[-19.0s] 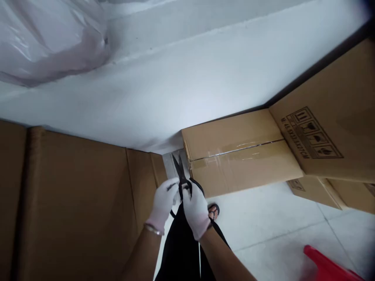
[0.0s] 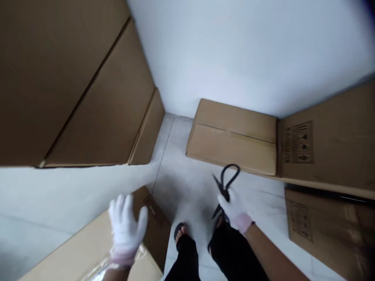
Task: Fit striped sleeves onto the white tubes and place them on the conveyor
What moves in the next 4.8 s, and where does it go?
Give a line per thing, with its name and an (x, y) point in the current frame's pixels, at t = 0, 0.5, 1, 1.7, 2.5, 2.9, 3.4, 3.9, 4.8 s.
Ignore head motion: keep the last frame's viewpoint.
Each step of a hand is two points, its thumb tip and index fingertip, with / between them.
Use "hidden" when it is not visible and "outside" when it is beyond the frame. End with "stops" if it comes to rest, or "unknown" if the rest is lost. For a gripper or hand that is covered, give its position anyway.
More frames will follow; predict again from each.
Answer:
black scissors: hidden (263, 161) (233, 207) (248, 200) (243, 189) (253, 191) (249, 198) (249, 199) (244, 205)
taped cardboard box: (233, 137) (237, 136) (205, 153) stops
left hand: (143, 208)/(129, 195) (207, 134)/(188, 129) (186, 126)/(174, 117) (190, 128)/(175, 118) (190, 128)/(176, 118) (188, 129)/(175, 118) (189, 128)/(176, 119) (190, 128)/(176, 119) (188, 119)/(176, 118)

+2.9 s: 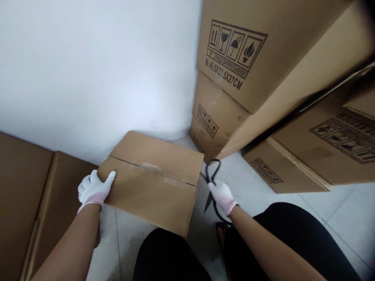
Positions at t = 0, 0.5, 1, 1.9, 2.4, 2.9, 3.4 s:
black scissors: (212, 184) (213, 194) (213, 195) (212, 206) (217, 193) (213, 193) (207, 210)
left hand: (113, 173)/(95, 171) (112, 172)/(94, 171) (112, 171)/(94, 171) (106, 164)/(96, 170) (103, 166)/(97, 178) unknown
right hand: (210, 183)/(212, 189) (212, 192)/(213, 197) (213, 195)/(213, 200) (213, 207)/(213, 211) (217, 192)/(218, 197) (212, 190)/(213, 195) (212, 210)/(212, 215)

